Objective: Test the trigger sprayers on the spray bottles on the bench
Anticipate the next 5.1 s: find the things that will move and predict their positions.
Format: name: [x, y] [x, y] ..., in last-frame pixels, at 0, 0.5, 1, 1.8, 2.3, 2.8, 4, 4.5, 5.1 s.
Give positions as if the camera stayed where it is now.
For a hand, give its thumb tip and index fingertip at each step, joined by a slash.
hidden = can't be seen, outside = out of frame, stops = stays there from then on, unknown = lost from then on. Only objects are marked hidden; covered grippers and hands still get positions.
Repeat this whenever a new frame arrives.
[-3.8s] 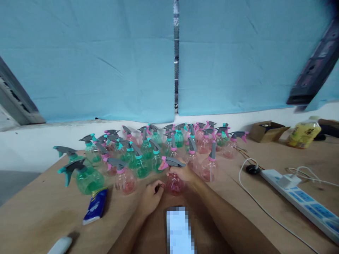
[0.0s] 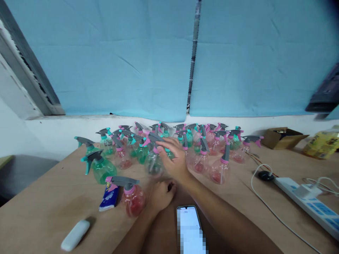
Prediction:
pink spray bottle: [154, 159] [184, 170] [185, 173] [185, 173] [184, 173] [184, 173] [156, 169] [141, 173] [141, 172]
right hand: [160, 149]/[156, 143] [182, 157]/[188, 143] [182, 165]/[176, 164] [182, 166]/[176, 166] [182, 166]/[176, 165] [182, 166]/[176, 165] [164, 157]/[162, 152] [139, 163]/[138, 159] [148, 151]/[145, 147]

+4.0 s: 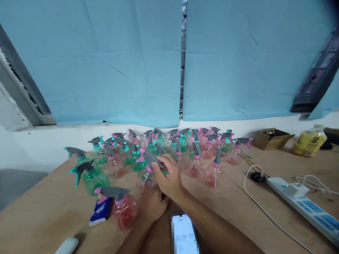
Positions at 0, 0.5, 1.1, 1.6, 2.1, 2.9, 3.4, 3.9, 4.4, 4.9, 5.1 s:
pink spray bottle: [148, 178] [134, 182] stops
green spray bottle: [146, 166] [146, 166] [144, 163] [159, 166] [177, 179] [179, 184] stops
right hand: [155, 165]/[153, 161] [131, 173]/[130, 168] [141, 159]/[138, 155] [161, 155]/[161, 144] [170, 165]/[168, 157] [173, 179]/[166, 178] [174, 177]/[167, 173] [175, 177]/[167, 175] [175, 177]/[169, 176] [174, 176]/[167, 174] [171, 175]/[166, 171]

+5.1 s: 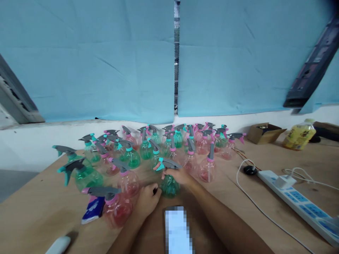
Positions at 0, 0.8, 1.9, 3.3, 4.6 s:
green spray bottle: [169, 181] [152, 157] [142, 166] stops
green spray bottle: [156, 157] hidden [155, 159] [169, 179] [169, 178]
right hand: [163, 171]/[158, 168] [159, 153]/[156, 147] [151, 147]/[149, 150] [165, 172]/[159, 171] [166, 172]/[157, 166]

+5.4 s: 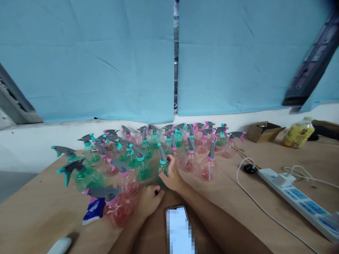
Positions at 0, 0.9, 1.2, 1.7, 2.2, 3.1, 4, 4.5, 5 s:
green spray bottle: [164, 167] [158, 159] stops
pink spray bottle: [174, 150] [174, 150] [174, 153] [173, 153] [174, 163] [171, 178] [172, 178] [172, 178] [174, 162]
right hand: [162, 171]/[165, 156] [162, 168]/[162, 161] [169, 161]/[166, 156] [170, 155]/[169, 149] [169, 157]/[175, 148] [167, 172]/[161, 170] [166, 172]/[158, 169] [166, 172]/[160, 171] [171, 164]/[176, 149]

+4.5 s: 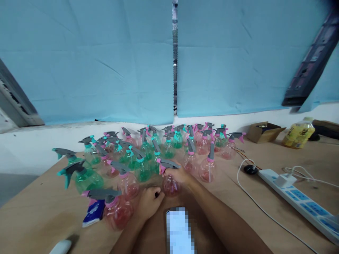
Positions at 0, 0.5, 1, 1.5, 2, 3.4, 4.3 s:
pink spray bottle: [171, 179] [173, 163] [173, 155] stops
pink spray bottle: [191, 159] [191, 159] [191, 159] [191, 159] [190, 159] [170, 178] [170, 179]
right hand: [165, 173]/[160, 172] [171, 165]/[175, 150] [172, 158]/[177, 146] [177, 149]/[182, 135] [189, 148]/[190, 138] [166, 172]/[158, 168] [165, 172]/[159, 169]

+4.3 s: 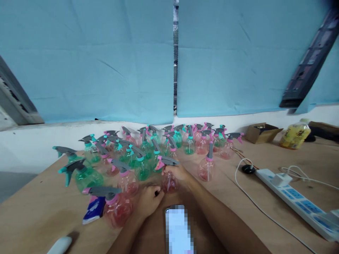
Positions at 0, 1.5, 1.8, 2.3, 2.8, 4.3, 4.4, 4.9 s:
pink spray bottle: [169, 176] [185, 164] [190, 154] [188, 153] [188, 148] stops
pink spray bottle: [207, 166] [207, 166] [207, 166] [207, 166] [207, 166] [186, 173] [182, 175] [176, 174]
right hand: [165, 170]/[159, 168] [182, 155]/[179, 155] [186, 151]/[187, 147] [185, 153]/[189, 144] [185, 145]/[194, 133] [180, 161]/[177, 157] [176, 163]/[171, 157] [170, 167]/[164, 163]

